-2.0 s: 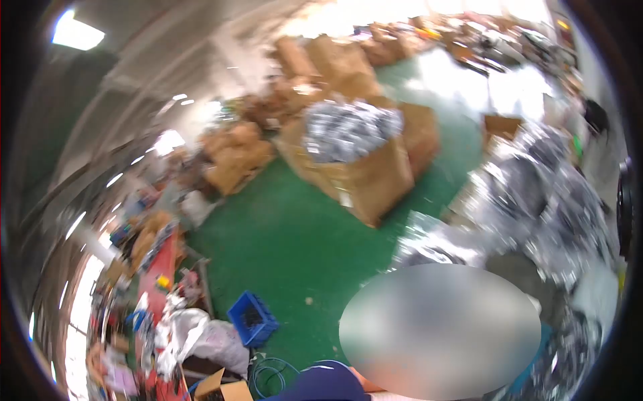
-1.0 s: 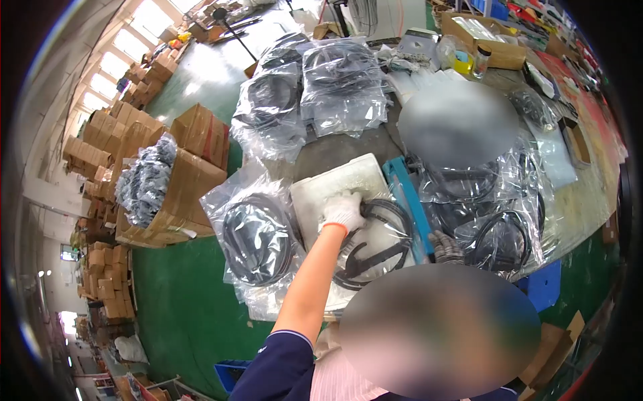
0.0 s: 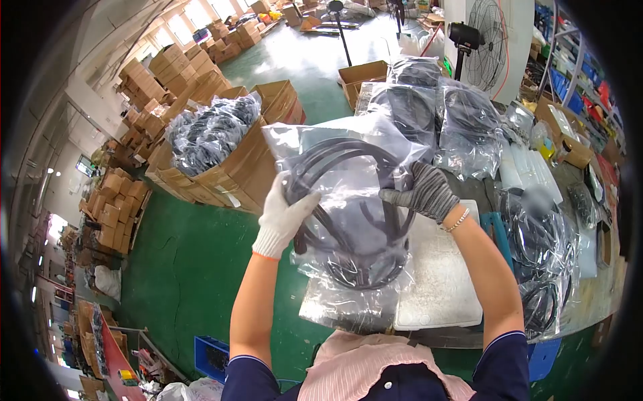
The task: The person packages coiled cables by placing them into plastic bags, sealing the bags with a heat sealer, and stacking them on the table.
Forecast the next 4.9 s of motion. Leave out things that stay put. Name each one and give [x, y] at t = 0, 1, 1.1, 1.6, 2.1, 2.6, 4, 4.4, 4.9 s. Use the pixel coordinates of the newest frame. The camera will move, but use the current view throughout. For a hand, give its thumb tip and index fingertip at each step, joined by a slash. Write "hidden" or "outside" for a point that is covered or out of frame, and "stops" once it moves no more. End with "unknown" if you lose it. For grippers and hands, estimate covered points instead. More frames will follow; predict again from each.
bagged coiled black cable: [348, 190] [355, 225] [355, 223] [354, 235] [359, 239] [362, 201] [362, 187] stops
stack of bagged cables: [352, 276] [352, 276] [352, 276] [352, 276] [358, 255] [361, 215] [364, 199] stops
bagged coiled black cable: [543, 306] [543, 306] [543, 306] [543, 306] [543, 306] [543, 306] [533, 312] [568, 304] [582, 246]
left hand: [315, 194]/[301, 178] [358, 224]/[351, 197] [358, 226]/[350, 198] [337, 236]/[322, 218] [349, 284]/[362, 285] [354, 226]/[362, 223] [444, 302]/[427, 299] [437, 298]/[421, 288] [522, 257]/[520, 224]
right hand: [382, 200]/[397, 177] [361, 229]/[358, 205] [360, 226]/[357, 205] [359, 237]/[361, 211] [415, 306]/[430, 287] [413, 315]/[423, 295] [555, 332]/[550, 332] [591, 312]/[592, 310] unknown

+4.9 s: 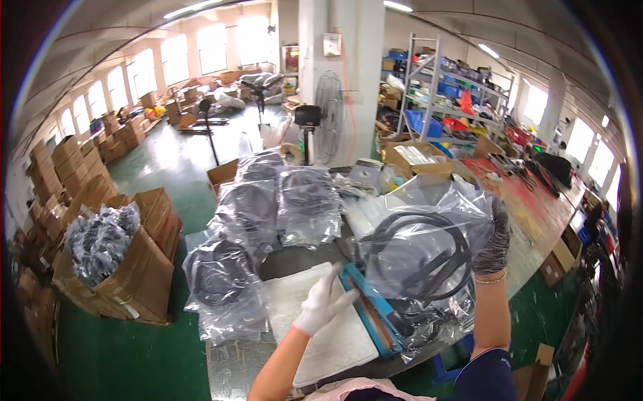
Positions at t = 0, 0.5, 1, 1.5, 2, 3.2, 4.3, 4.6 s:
bagged coiled black cable: [420, 251] [327, 335] [330, 336] [338, 339] [331, 337] [334, 327] [328, 320] [329, 321]
blue heat sealer: [374, 311] [374, 311] [374, 311] [374, 311] [374, 311] [372, 286] [362, 298] [360, 297]
left hand: [353, 290]/[341, 266] [291, 331]/[294, 321] [272, 327]/[281, 328] [295, 323]/[298, 316] [265, 329]/[272, 322] [352, 285]/[345, 287] [310, 329]/[305, 316] [308, 330]/[304, 318]
right hand: [498, 201]/[484, 188] [379, 322]/[383, 319] [387, 344]/[380, 314] [388, 356]/[367, 351] [397, 346]/[390, 338] [395, 319]/[395, 295] [378, 341]/[378, 318] [378, 340]/[378, 317]

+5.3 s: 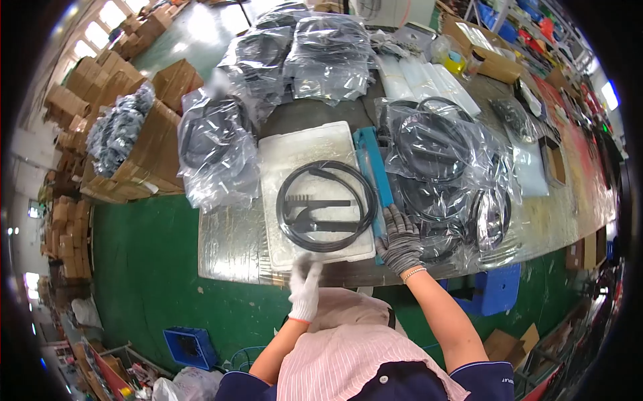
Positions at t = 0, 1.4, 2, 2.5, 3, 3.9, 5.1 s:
bagged coiled black cable: [325, 206] [232, 239] [231, 236] [232, 236] [226, 235] stops
bagged coiled black cable: [432, 146] [432, 146] [436, 146] [444, 86] [274, 174] [309, 213] [321, 196]
blue heat sealer: [376, 185] [386, 197] [386, 197] [386, 197] [386, 197] [386, 197] [374, 173]
left hand: [316, 264]/[309, 255] [206, 257]/[200, 265] [250, 240]/[230, 232] [252, 220]/[227, 210] [248, 196]/[251, 175] [349, 163]/[346, 165] [302, 220]/[295, 195]
right hand: [379, 242]/[387, 209] [356, 288]/[361, 282] [474, 188]/[468, 192] [467, 68]/[460, 75] [356, 110]/[365, 116] [385, 255]/[383, 258] [371, 234]/[386, 205]

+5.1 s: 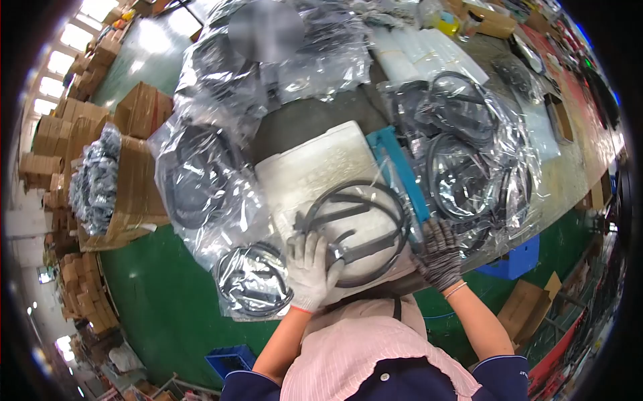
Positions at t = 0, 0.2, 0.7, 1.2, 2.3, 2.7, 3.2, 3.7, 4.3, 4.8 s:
bagged coiled black cable: [354, 233] [351, 234] [352, 233] [354, 234] [338, 241] [265, 276] [257, 278] [255, 279] [261, 280] [251, 274]
blue heat sealer: [404, 185] [401, 187] [403, 188] [404, 188] [417, 198] stops
left hand: [339, 263]/[324, 240] [329, 262]/[317, 239] [330, 264]/[318, 241] [328, 265]/[320, 244] [327, 252]/[305, 233] [245, 315]/[240, 307] [257, 325]/[268, 327] [221, 295]/[204, 277] [222, 293]/[204, 277] [255, 292]/[234, 283]
right hand: [412, 255]/[425, 223] [413, 255]/[424, 223] [417, 254]/[426, 223] [414, 256]/[424, 225] [466, 277]/[465, 258] [353, 322]/[345, 308] [257, 296]/[236, 279] [264, 295]/[248, 276] [250, 293]/[234, 275] [379, 309]/[374, 295]

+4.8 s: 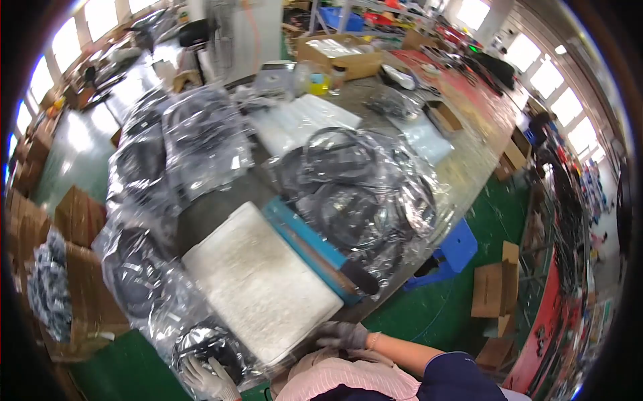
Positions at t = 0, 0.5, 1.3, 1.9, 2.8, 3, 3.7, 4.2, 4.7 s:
bagged coiled black cable: [209, 356] [199, 346] [207, 358] stops
bagged coiled black cable: [417, 204] [417, 204] [413, 208] [444, 165] [242, 337] [250, 343] [261, 351] [274, 292] [274, 286]
blue heat sealer: [316, 249] [316, 249] [316, 249] [316, 249] [316, 249] [316, 249] [316, 249] [316, 249] [301, 237]
left hand: [211, 361]/[191, 356] [283, 335]/[259, 330] [297, 339]/[279, 338] [273, 341]/[259, 334] [209, 320]/[205, 306] [215, 337]/[209, 325] [180, 319]/[179, 307] [285, 225]/[281, 227] [273, 229]/[270, 232]
right hand: [320, 344]/[311, 335] [445, 212]/[444, 208] [447, 198]/[442, 197] [473, 152]/[466, 151] [331, 307]/[326, 303] [343, 322]/[343, 321] [348, 377]/[344, 367] [360, 280]/[354, 277] [330, 289]/[323, 259]

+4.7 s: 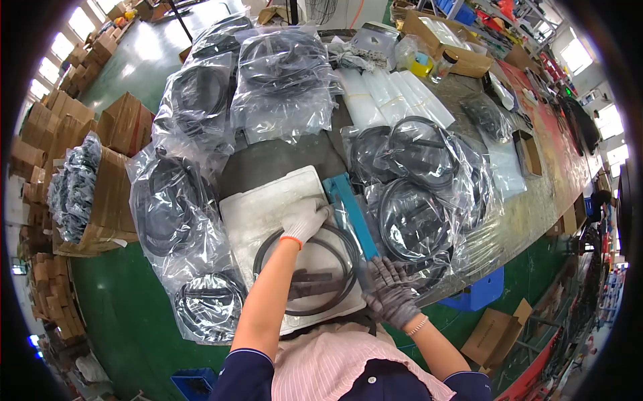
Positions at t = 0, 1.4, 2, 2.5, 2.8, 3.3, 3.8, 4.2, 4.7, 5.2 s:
bagged coiled black cable: [307, 269] [304, 275] [303, 275] [290, 281] [293, 280] [244, 320] [191, 317] [193, 311] [198, 308] [215, 312]
blue heat sealer: [356, 229] [353, 233] [354, 234] [364, 246] stops
left hand: [330, 211]/[325, 211] [284, 260]/[283, 242] [287, 296]/[269, 276] [276, 309]/[246, 302] [278, 312]/[263, 312] [213, 336]/[218, 328] [172, 327]/[160, 326] [182, 312]/[164, 298] [184, 310]/[168, 298] [229, 325]/[211, 314]
right hand: [363, 296]/[370, 264] [363, 288]/[371, 259] [362, 289]/[370, 261] [333, 274]/[310, 237] [310, 268]/[281, 220] [255, 307]/[228, 264] [213, 311]/[196, 280] [221, 328]/[202, 293] [209, 325]/[197, 292] [364, 329]/[361, 322]

